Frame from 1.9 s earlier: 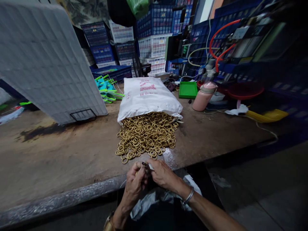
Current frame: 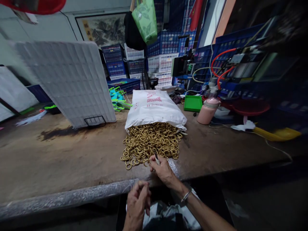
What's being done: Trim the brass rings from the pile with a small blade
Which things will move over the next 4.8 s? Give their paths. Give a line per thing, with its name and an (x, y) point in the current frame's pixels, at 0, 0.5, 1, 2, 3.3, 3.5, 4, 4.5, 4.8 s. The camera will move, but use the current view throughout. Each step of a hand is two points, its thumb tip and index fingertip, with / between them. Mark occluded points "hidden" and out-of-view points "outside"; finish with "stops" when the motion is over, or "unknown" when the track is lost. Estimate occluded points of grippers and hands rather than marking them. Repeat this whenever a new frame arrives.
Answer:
small blade with white-wrapped handle: (157, 160) (160, 167) (157, 167) (143, 168) (155, 161) (151, 165) (153, 163) (148, 171) (145, 163)
brass ring: (147, 164) (153, 170) (150, 171) (139, 178) hidden hidden hidden hidden hidden
brass ring: hidden hidden hidden hidden (146, 166) (145, 166) (146, 168) (143, 169) (143, 173)
left hand: (148, 184)/(149, 187) (152, 173)/(152, 174) (152, 170)/(152, 179) (138, 180)/(140, 185) (146, 166)/(147, 171) (146, 169)/(148, 172) (145, 167)/(147, 174) (143, 167)/(144, 174) (140, 173)/(142, 181)
right hand: (151, 161)/(150, 164) (155, 166)/(156, 172) (153, 167)/(154, 174) (150, 172)/(145, 166) (148, 161)/(149, 162) (146, 165)/(148, 168) (148, 163)/(148, 169) (154, 175)/(148, 172) (151, 167)/(147, 165)

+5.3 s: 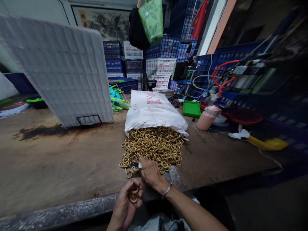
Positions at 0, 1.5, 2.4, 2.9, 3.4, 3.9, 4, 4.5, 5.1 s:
small blade with white-wrapped handle: (138, 165) (158, 169) (147, 172) (139, 170) (153, 168) (155, 169) (155, 169) (150, 177) (137, 172)
brass ring: hidden (149, 176) (143, 181) hidden hidden hidden hidden hidden hidden
handful of brass rings: (134, 195) hidden hidden (130, 194) hidden hidden hidden hidden (127, 195)
left hand: (134, 180)/(137, 184) (147, 175)/(147, 181) (142, 181)/(142, 190) (132, 177)/(135, 175) (143, 171)/(143, 176) (147, 174)/(147, 182) (147, 174)/(148, 182) (147, 174)/(145, 180) (130, 179)/(130, 186)
right hand: (145, 167)/(140, 164) (152, 169)/(151, 176) (154, 179)/(149, 174) (146, 173)/(142, 169) (146, 169)/(147, 175) (149, 171)/(151, 175) (150, 170)/(150, 175) (156, 181)/(151, 178) (142, 176)/(138, 168)

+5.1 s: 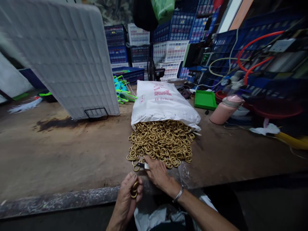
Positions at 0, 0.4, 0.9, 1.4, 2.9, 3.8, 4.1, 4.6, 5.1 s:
small blade with white-wrapped handle: (144, 166) (147, 163) (157, 167) (164, 162) (162, 159) (152, 170) (145, 165) (142, 165) (151, 163)
brass ring: hidden hidden (149, 170) (156, 166) (154, 166) (148, 170) hidden hidden hidden
handful of brass rings: (134, 189) (134, 184) hidden hidden hidden hidden (133, 191) (127, 189) hidden
left hand: (137, 174)/(138, 180) (135, 171)/(137, 172) (147, 166)/(148, 164) (158, 168)/(156, 174) (153, 165)/(152, 171) (148, 168)/(147, 176) (134, 176)/(136, 184) (128, 175)/(131, 177) (138, 173)/(139, 170)
right hand: (150, 169)/(146, 162) (151, 166)/(146, 163) (151, 167)/(153, 172) (157, 163)/(158, 167) (156, 160)/(156, 163) (160, 174)/(152, 169) (150, 169)/(146, 164) (144, 166)/(142, 163) (144, 166)/(146, 167)

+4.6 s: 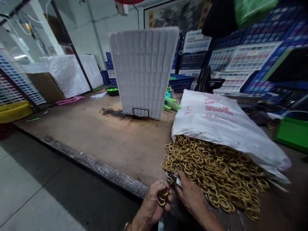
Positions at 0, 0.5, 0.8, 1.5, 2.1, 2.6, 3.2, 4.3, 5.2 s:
small blade with white-wrapped handle: (177, 180) (191, 185) (194, 191) (203, 213) (225, 214) (211, 212) (178, 184) (220, 200) (233, 223)
brass ring: hidden (181, 186) (182, 197) (190, 214) (208, 219) (213, 213) hidden hidden hidden
brass ring: hidden hidden hidden hidden hidden hidden hidden (204, 204) (218, 223)
handful of brass rings: (163, 196) hidden hidden hidden hidden hidden (169, 215) hidden hidden
left hand: (166, 183)/(168, 187) (176, 187)/(175, 184) (182, 195)/(184, 197) (190, 215)/(192, 223) (208, 217)/(207, 225) (219, 215)/(208, 218) (174, 195)/(175, 205) (205, 206)/(203, 199) (221, 224)/(214, 228)
right hand: (179, 182)/(177, 178) (182, 183)/(183, 185) (180, 197)/(187, 203) (191, 210)/(193, 216) (213, 211)/(210, 220) (221, 229)/(206, 214) (182, 191)/(179, 183) (208, 202)/(207, 201) (221, 217)/(218, 226)

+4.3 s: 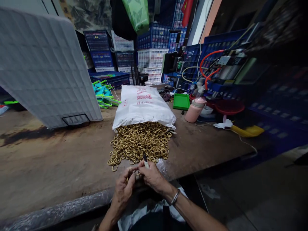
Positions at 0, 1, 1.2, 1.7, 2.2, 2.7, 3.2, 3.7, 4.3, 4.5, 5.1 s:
small blade with white-wrapped handle: (146, 162) (153, 171) (147, 180) (144, 180) (148, 160) (140, 150) (147, 160) (146, 171) (148, 166) stops
brass ring: (137, 172) (145, 178) (144, 179) (141, 181) hidden hidden hidden hidden hidden hidden hidden
brass ring: hidden hidden hidden hidden hidden hidden (138, 166) (139, 173) (140, 173) (140, 172) (146, 189)
handful of brass rings: hidden hidden hidden hidden (133, 198) (128, 190) (128, 176) (131, 181) (132, 187) (132, 190) (134, 197)
left hand: (136, 174)/(137, 169) (143, 178)/(142, 184) (143, 177)/(141, 181) (142, 178)/(141, 184) (135, 180)/(138, 186) (130, 177)/(133, 177) (135, 168)/(136, 168) (140, 175)/(140, 181) (140, 173)/(140, 178) (139, 172)/(139, 177) (145, 189)/(145, 196)
right hand: (139, 169)/(139, 168) (147, 173)/(147, 180) (150, 184)/(144, 183) (152, 186)/(144, 180) (153, 164)/(148, 161) (145, 153)/(143, 150) (141, 162)/(142, 165) (140, 169)/(141, 175) (143, 165)/(143, 174) (146, 172)/(141, 171) (153, 171)/(147, 168)

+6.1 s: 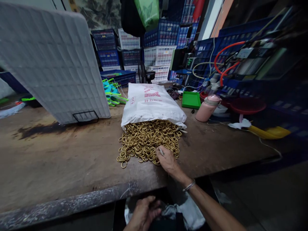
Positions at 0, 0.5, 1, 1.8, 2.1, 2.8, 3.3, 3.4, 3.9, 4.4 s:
small blade with white-wrapped handle: (161, 151) (162, 176) (160, 175) (156, 174) (163, 162) (162, 156) (164, 155) (164, 155) (160, 157) (159, 160)
brass ring: hidden hidden hidden hidden hidden (156, 162) (154, 164) (153, 164) (152, 167) (150, 167)
left hand: (155, 194)/(152, 197) (151, 177)/(150, 176) (154, 180)/(155, 188) (155, 180)/(153, 189) (149, 180)/(153, 186) (149, 169)/(150, 172) (152, 166)/(153, 161) (151, 167)/(152, 161) (152, 171)/(154, 168) (150, 166)/(151, 174)
right hand: (157, 151)/(158, 156) (156, 176)/(158, 182) (154, 174)/(156, 181) (164, 181)/(157, 177) (166, 167)/(162, 163) (161, 157)/(160, 159) (157, 161)/(157, 160) (157, 163)/(156, 161) (154, 162)/(154, 163) (151, 160)/(153, 166)

